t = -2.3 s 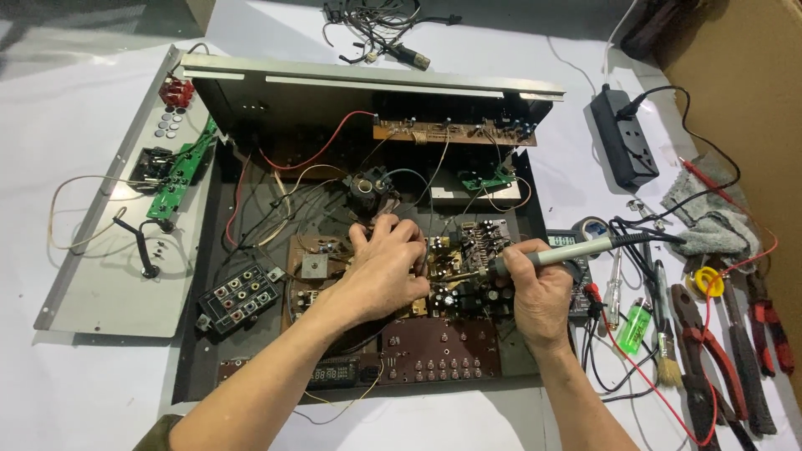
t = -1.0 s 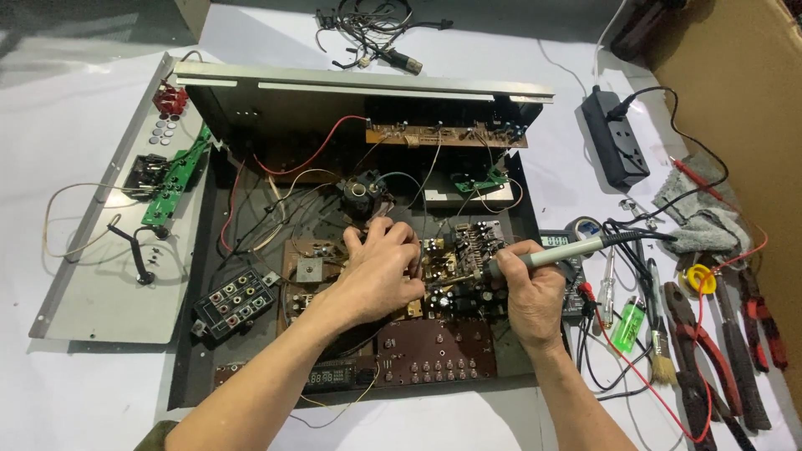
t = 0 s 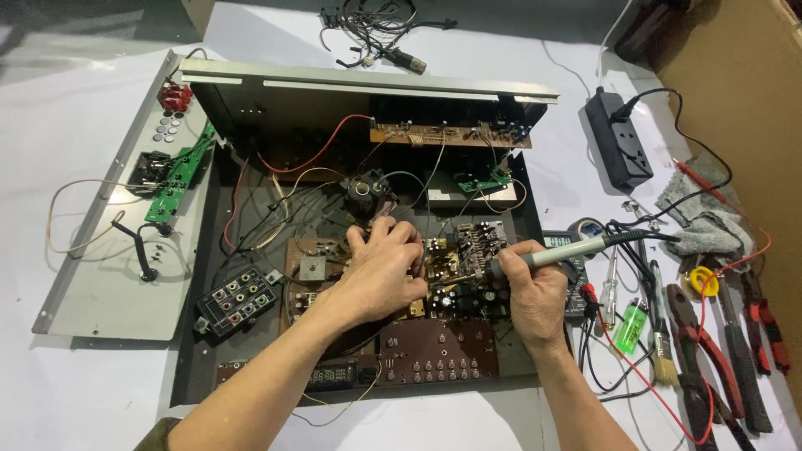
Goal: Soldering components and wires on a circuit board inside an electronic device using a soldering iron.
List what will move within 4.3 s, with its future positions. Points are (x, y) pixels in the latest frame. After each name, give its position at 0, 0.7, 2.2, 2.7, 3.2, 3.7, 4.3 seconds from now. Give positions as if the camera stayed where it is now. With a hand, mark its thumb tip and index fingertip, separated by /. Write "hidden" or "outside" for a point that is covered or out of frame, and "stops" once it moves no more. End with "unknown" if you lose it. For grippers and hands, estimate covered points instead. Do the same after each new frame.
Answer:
right hand: (507, 247)/(499, 258) (492, 261)/(489, 268) (497, 256)/(490, 265) stops

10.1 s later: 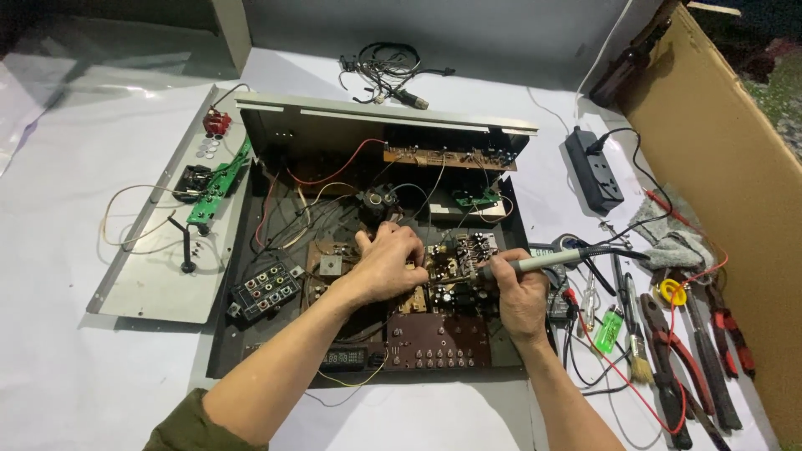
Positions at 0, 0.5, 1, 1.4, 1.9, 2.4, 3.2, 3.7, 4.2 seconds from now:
grey soldering iron: (516, 266) (515, 265) (514, 266) (515, 265) (515, 265) (518, 268) (518, 267) (522, 270) (466, 263)
left hand: (419, 276)/(412, 274) (419, 275)/(411, 273) (418, 276)/(411, 274) (419, 275)/(411, 273) (420, 277)/(412, 276) (421, 267)/(419, 269) (385, 278)/(383, 273) (389, 315)/(375, 312) (388, 314)/(373, 299)
right hand: (488, 252)/(481, 264) (489, 254)/(484, 265) (489, 255)/(482, 267) (491, 254)/(484, 266) (490, 255)/(485, 265) (496, 257)/(489, 267) (493, 255)/(485, 265) (511, 257)/(503, 265) (447, 260)/(443, 270)

